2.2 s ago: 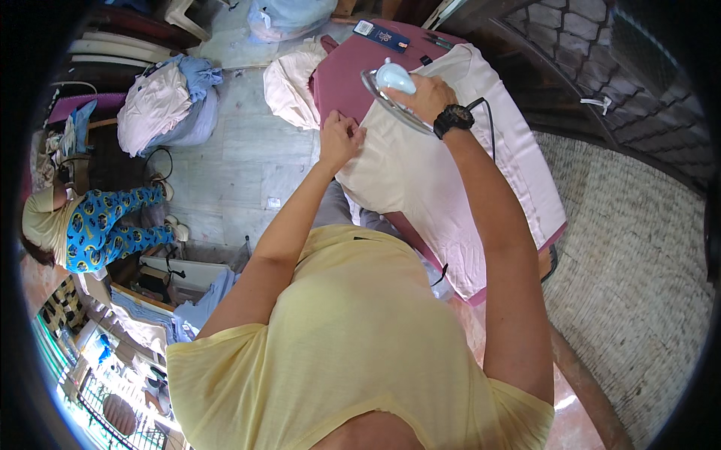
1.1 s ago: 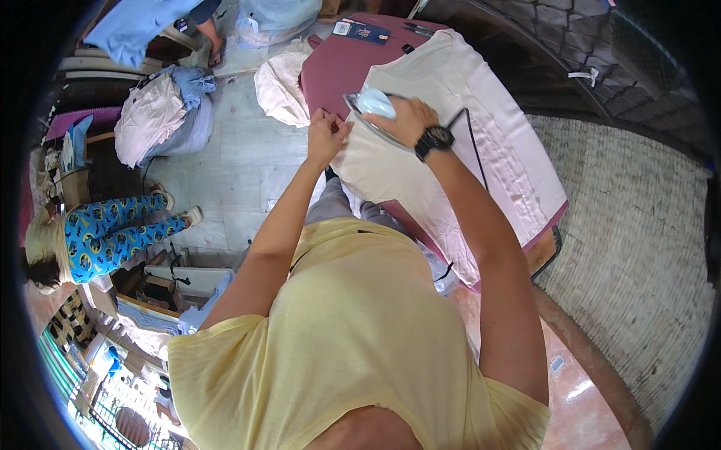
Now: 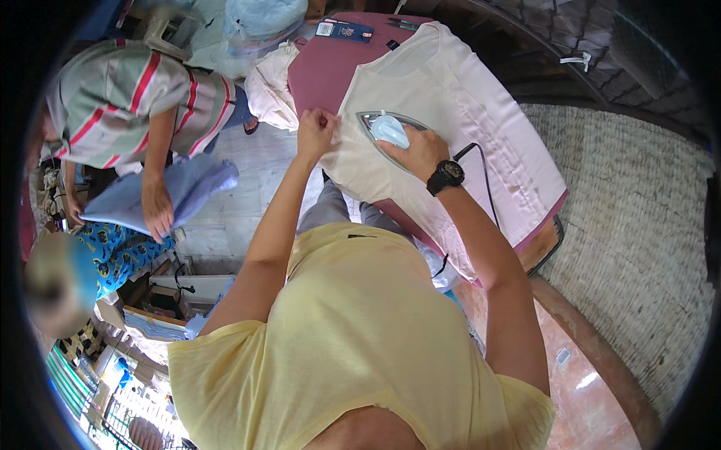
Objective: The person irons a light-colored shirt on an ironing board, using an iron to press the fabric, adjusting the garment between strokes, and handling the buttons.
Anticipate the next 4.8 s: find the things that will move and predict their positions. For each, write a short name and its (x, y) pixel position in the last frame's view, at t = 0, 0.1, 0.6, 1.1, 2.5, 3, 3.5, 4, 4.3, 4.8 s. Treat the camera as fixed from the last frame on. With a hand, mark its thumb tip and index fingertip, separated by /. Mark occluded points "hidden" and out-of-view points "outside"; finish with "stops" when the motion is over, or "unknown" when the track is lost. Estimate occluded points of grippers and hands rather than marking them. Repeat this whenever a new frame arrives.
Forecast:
light blue and chrome clothes iron: (394, 137) (388, 129) (406, 103) (392, 96) (393, 133) (482, 217) (443, 209) (444, 216) (444, 216) (426, 204)
cream buttoned shirt: (445, 144) (445, 144) (448, 145) (443, 140) (455, 138) (455, 165) (451, 161) (454, 160) (450, 155) (445, 151)
left hand: (338, 117)/(328, 121) (339, 91)/(329, 93) (359, 65)/(350, 62) (351, 67)/(348, 64) (319, 97)/(324, 94) (332, 106)/(323, 105) (326, 100)/(316, 102) (341, 106)/(328, 95) (369, 191)/(382, 180) (363, 184)/(369, 178)
right hand: (380, 144)/(404, 135) (370, 136)/(395, 126) (389, 96)/(413, 97) (378, 93)/(402, 92) (375, 128)/(391, 130) (491, 219)/(490, 224) (428, 207)/(430, 203) (449, 217)/(447, 222) (451, 214)/(452, 226) (429, 201)/(431, 212)

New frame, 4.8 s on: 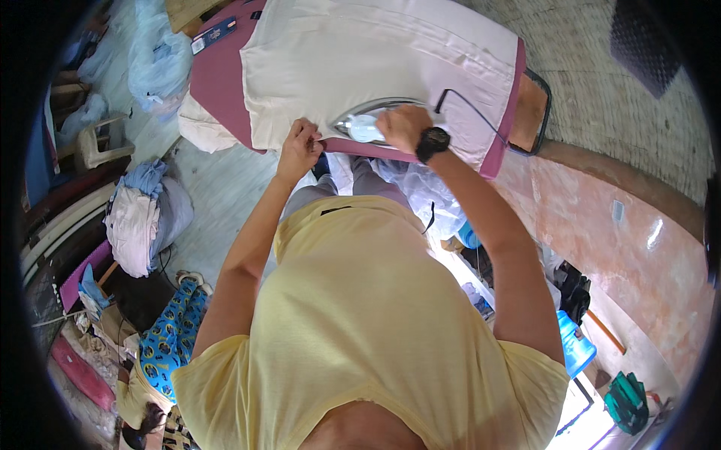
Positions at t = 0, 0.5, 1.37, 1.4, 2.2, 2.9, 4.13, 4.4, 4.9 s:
light blue and chrome clothes iron: (381, 123) (445, 119) (467, 133) (460, 136) (479, 171) (489, 131) (442, 73) (369, 46) (472, 100)
left hand: (315, 141)/(316, 133) (347, 121)/(348, 109) (383, 126)/(396, 106) (383, 126)/(396, 106) (414, 135)/(431, 120) (412, 133)/(426, 112) (249, 50)/(241, 54) stops
right hand: (378, 117)/(391, 128) (449, 112)/(454, 123) (465, 133)/(468, 142) (460, 136)/(464, 144) (480, 160)/(485, 167) (491, 120)/(495, 127) (447, 59)/(454, 74) (369, 27)/(375, 42) (483, 98)/(487, 103)

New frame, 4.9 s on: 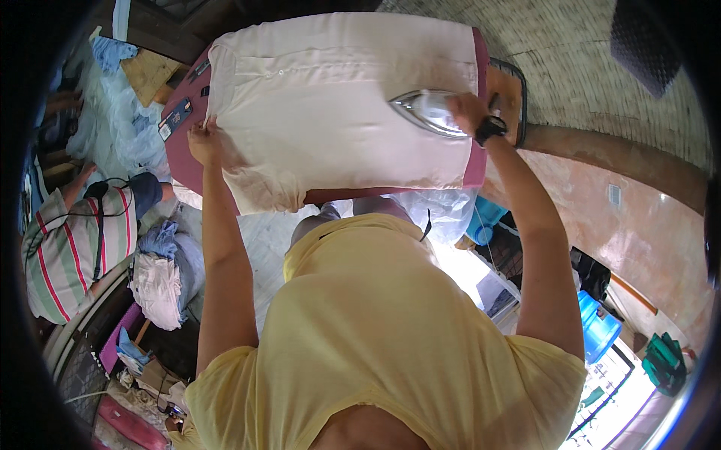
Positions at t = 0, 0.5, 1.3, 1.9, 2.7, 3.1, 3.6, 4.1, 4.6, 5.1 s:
light blue and chrome clothes iron: (436, 114) (342, 134) (314, 167) (440, 149) (454, 173) (454, 161) (464, 134) (464, 142) (466, 134) (506, 113)
cream buttoned shirt: (338, 107) (333, 103) (341, 96) (342, 95) (342, 95) (342, 95) (347, 99) (352, 100) (361, 100) (372, 93)
left hand: (213, 118)/(204, 123) (215, 146)/(206, 156) (219, 148)/(206, 149) (344, 151)/(348, 129) (407, 190)/(420, 180) (432, 131)/(440, 124) (457, 85)/(462, 78) (455, 80)/(459, 75) (454, 78)/(459, 73) (439, 204)/(458, 193)
right hand: (447, 109)/(452, 112) (344, 137)/(349, 137) (291, 182)/(314, 170) (440, 138)/(451, 142) (455, 169)/(464, 171) (455, 157)/(463, 163) (468, 122)/(471, 136) (469, 129)/(470, 144) (471, 121)/(472, 131) (513, 89)/(510, 102)

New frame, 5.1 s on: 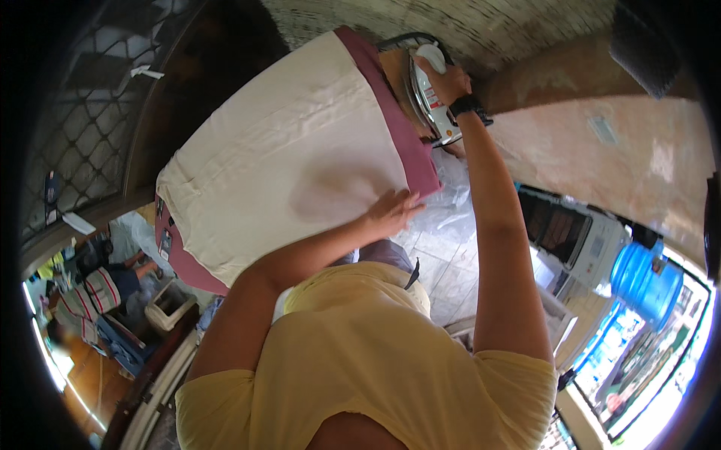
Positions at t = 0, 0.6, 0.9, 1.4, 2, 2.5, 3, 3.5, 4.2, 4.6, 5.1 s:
cream buttoned shirt: (287, 157) (274, 165) (251, 175) (280, 175) (276, 171) (276, 171) (276, 171) (284, 166) (284, 165) (279, 161) (244, 181)
small black thread snips: (161, 209) (161, 209) (161, 209) (161, 209) (161, 209) (168, 200) (219, 203) (273, 146) (359, 78) (360, 82) (209, 177)
left hand: (407, 226)/(421, 207) (356, 203)/(363, 190) (290, 206)/(290, 196) (402, 240)/(414, 228) (192, 265)/(185, 266) (176, 199)/(168, 198) (231, 201)/(227, 196) (364, 74)/(359, 70) (351, 68)/(348, 65) (336, 66)/(341, 61) (226, 197)/(222, 184)
right hand: (416, 63)/(434, 74) (425, 69)/(443, 63) (382, 86)/(367, 60) (394, 70)/(391, 63) (344, 156)/(340, 144) (271, 233)/(262, 222) (239, 201)/(221, 186) (374, 110)/(382, 105) (355, 80)/(361, 77) (365, 83)/(369, 78) (235, 181)/(239, 149)

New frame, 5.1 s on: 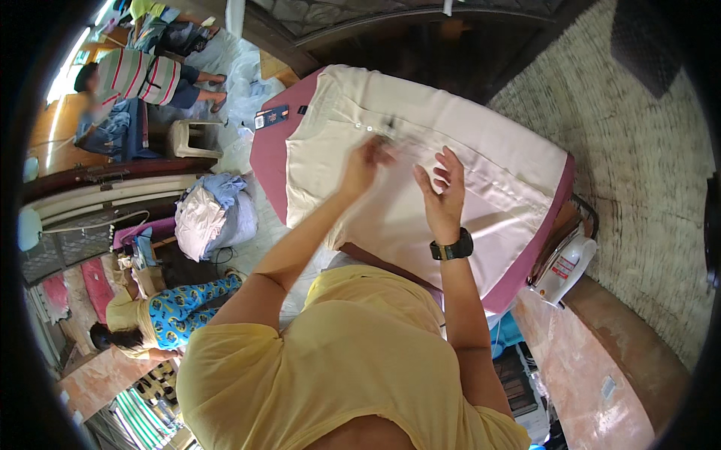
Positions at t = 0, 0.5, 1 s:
small black thread snips: (389, 128) (298, 94) (294, 93)
left hand: (378, 155)/(387, 143) (308, 93)/(285, 87) (468, 298)/(479, 291)
right hand: (417, 170)/(444, 151) (544, 195)/(564, 197) (552, 185)/(550, 175)

